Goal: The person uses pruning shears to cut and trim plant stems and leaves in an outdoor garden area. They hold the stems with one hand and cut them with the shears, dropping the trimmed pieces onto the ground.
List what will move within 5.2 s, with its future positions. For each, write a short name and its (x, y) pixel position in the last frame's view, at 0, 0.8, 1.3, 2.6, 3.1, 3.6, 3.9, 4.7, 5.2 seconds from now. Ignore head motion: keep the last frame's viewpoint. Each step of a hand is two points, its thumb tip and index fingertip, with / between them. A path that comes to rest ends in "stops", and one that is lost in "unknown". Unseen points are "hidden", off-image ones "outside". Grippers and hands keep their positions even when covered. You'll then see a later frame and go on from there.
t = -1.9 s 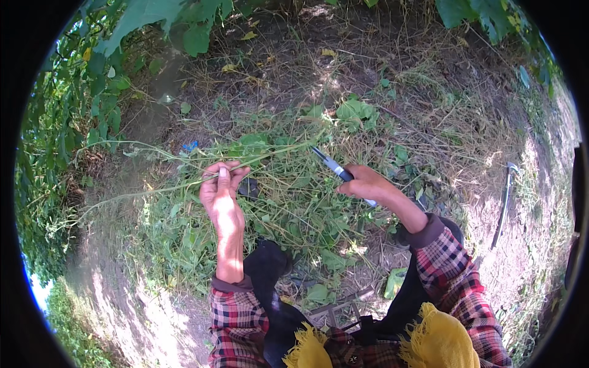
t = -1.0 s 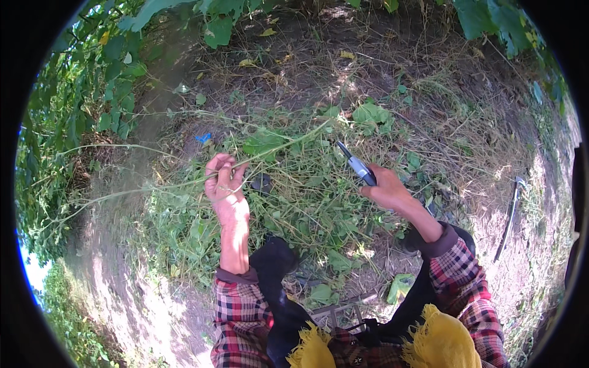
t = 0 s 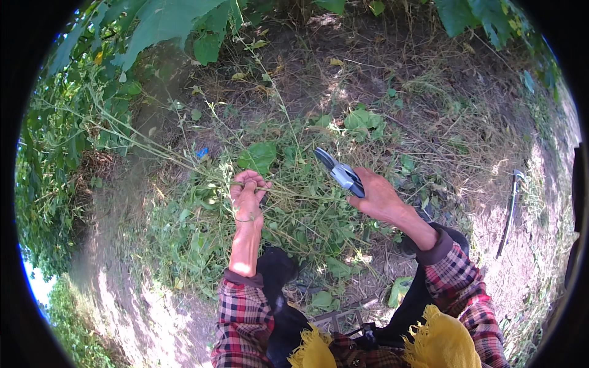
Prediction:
silver and black pruning shears: (344, 178) (352, 168) (357, 167) (356, 173) (356, 174) (355, 174) (353, 174) (357, 170) (347, 173)
long branching green plant stem: (225, 178) (245, 169) (248, 168) (241, 170) (240, 169) (247, 168) (249, 168) (231, 172) (239, 171)
left hand: (254, 180)/(254, 172) (277, 186)/(280, 181) (277, 185)/(280, 181) (268, 186)/(270, 178) (268, 185)/(269, 179) (275, 186)/(278, 180) (277, 186)/(279, 182) (259, 186)/(261, 177) (268, 189)/(269, 180)
right hand: (353, 199)/(359, 181) (361, 189)/(367, 170) (361, 190)/(368, 179) (355, 194)/(357, 182) (362, 197)/(368, 181) (360, 198)/(364, 181) (358, 197)/(363, 184) (361, 191)/(367, 179) (351, 196)/(356, 182)

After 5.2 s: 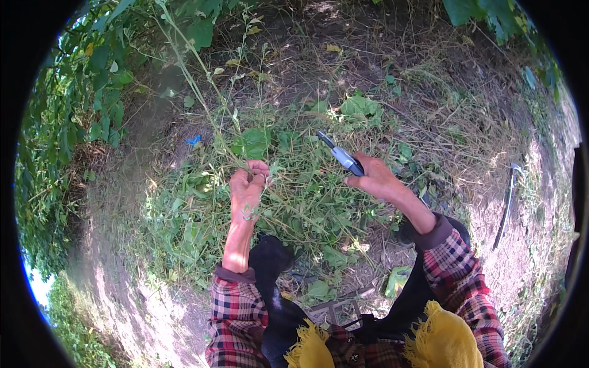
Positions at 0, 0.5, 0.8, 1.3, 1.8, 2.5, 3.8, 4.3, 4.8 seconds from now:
silver and black pruning shears: (346, 159) (348, 158) (346, 160) (348, 159) (347, 160) (346, 160) (347, 160) (388, 138) (338, 176)
long branching green plant stem: (233, 156) (233, 156) (234, 157) (234, 158) (235, 158) (234, 159) (235, 157) (220, 161) (222, 160)
left hand: (263, 175)/(264, 166) (263, 175)/(266, 166) (263, 175)/(266, 166) (263, 175)/(266, 166) (264, 175)/(266, 166) (263, 176)/(267, 167) (265, 176)/(268, 166) (248, 169)/(250, 160) (249, 166)/(250, 158)
right hand: (350, 182)/(355, 168) (345, 178)/(349, 169) (345, 181)/(349, 169) (345, 177)/(349, 169) (343, 179)/(347, 168) (344, 180)/(348, 168) (345, 179)/(350, 169) (375, 144)/(377, 142) (347, 199)/(347, 176)

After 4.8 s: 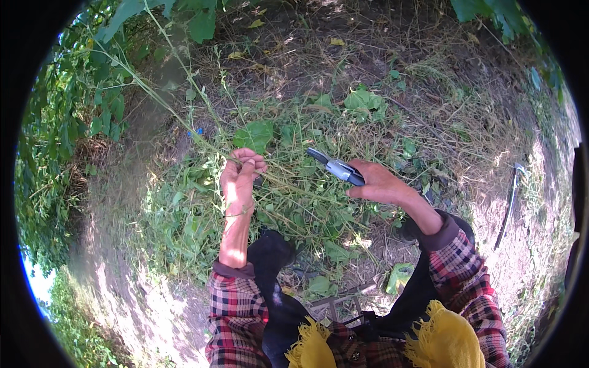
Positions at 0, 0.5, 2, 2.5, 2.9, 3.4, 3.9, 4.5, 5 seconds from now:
silver and black pruning shears: (341, 170) (343, 164) (370, 143) (356, 156) (350, 156) (352, 157) (351, 151) (344, 158) (341, 164)
long branching green plant stem: (222, 154) (234, 149) (212, 164) (206, 163) (215, 161) (224, 158) (224, 160) (226, 156) (237, 151)
left hand: (250, 159)/(250, 151) (269, 162)/(270, 152) (216, 156)/(221, 154) (204, 159)/(209, 155) (226, 154)/(231, 151) (243, 152)/(250, 150) (235, 152)/(242, 150) (225, 152)/(229, 149) (231, 149)/(235, 146)
right hand: (350, 194)/(350, 171) (351, 187)/(354, 169) (370, 164)/(373, 147) (369, 177)/(372, 151) (363, 177)/(366, 150) (363, 177)/(367, 153) (355, 173)/(360, 160) (345, 181)/(349, 169) (342, 188)/(339, 175)

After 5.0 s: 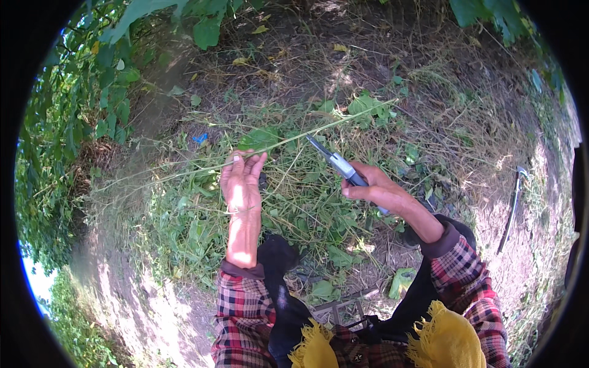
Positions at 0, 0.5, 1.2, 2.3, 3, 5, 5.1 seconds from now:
silver and black pruning shears: (345, 170) (348, 152) (367, 141) (396, 120) (402, 116) (360, 145) (360, 145)
long branching green plant stem: (244, 156) (262, 157) (273, 160) (279, 151) (279, 157) (255, 158) (255, 158)
left hand: (237, 155)/(242, 152) (257, 155)/(261, 154) (249, 155)/(262, 159) (263, 150)/(273, 149) stops
right hand: (346, 194)/(343, 181) (346, 171)/(336, 163) (364, 156)/(357, 149) (385, 129)/(383, 122) (396, 120)/(389, 118) (360, 150)/(343, 154) (361, 149)/(344, 153)

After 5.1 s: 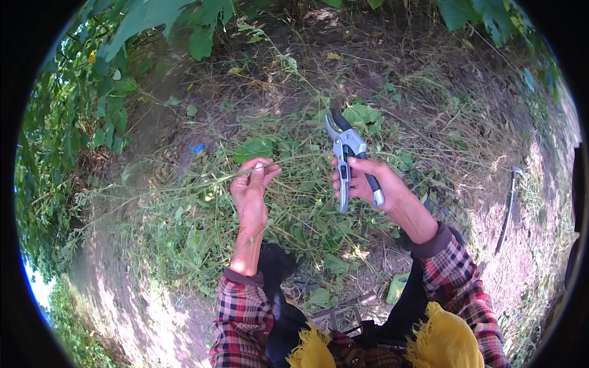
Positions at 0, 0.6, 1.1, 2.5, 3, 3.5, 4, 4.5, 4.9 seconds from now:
silver and black pruning shears: (351, 155) (359, 151) (363, 155) (347, 161) (352, 159) (345, 163) (334, 177) (324, 183) (320, 183)
long branching green plant stem: (248, 170) (256, 172) (243, 165) (254, 161) (259, 162) (255, 161) (256, 158) (263, 161) (275, 166)
left hand: (259, 166)/(266, 160) (268, 166)/(276, 163) (234, 165)/(243, 161) (239, 162)/(247, 157) (246, 163)/(253, 158) (236, 163)/(244, 159) (224, 164)/(233, 162) (239, 162)/(247, 161) (264, 160)/(272, 160)
right hand: (351, 159)/(335, 163) (356, 154)/(349, 158) (355, 159)/(353, 163) (346, 159)/(334, 168) (349, 159)/(343, 165) (336, 172)/(338, 173) (328, 190)/(326, 188) (322, 199)/(317, 196) (318, 197)/(311, 193)

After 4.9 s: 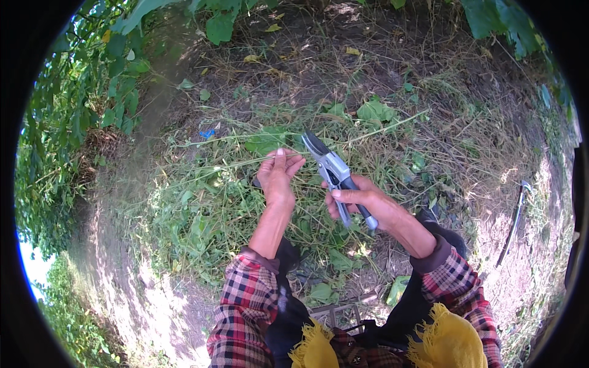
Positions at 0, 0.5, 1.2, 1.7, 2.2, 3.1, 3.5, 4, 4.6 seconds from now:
silver and black pruning shears: (337, 178) (342, 175) (351, 177) (354, 168) (357, 161) (366, 151) (364, 154) (351, 167) (359, 159)
long branching green plant stem: (290, 156) (295, 156) (276, 143) (287, 144) (298, 144) (305, 132) (298, 133) (285, 128) (288, 137)
left hand: (280, 149)/(288, 151) (287, 151)/(295, 152) (251, 144)/(258, 143) (259, 145)/(267, 145) (267, 145)/(275, 145) (249, 145)/(256, 143) (250, 142)/(258, 139) (250, 142)/(256, 138) (264, 143)/(271, 138)
right hand: (334, 192)/(326, 188) (337, 188)/(330, 186) (344, 192)/(342, 188) (349, 179)/(342, 179) (351, 172)/(346, 172) (359, 171)/(356, 161) (356, 173)/(360, 166) (346, 184)/(341, 178) (359, 167)/(344, 169)

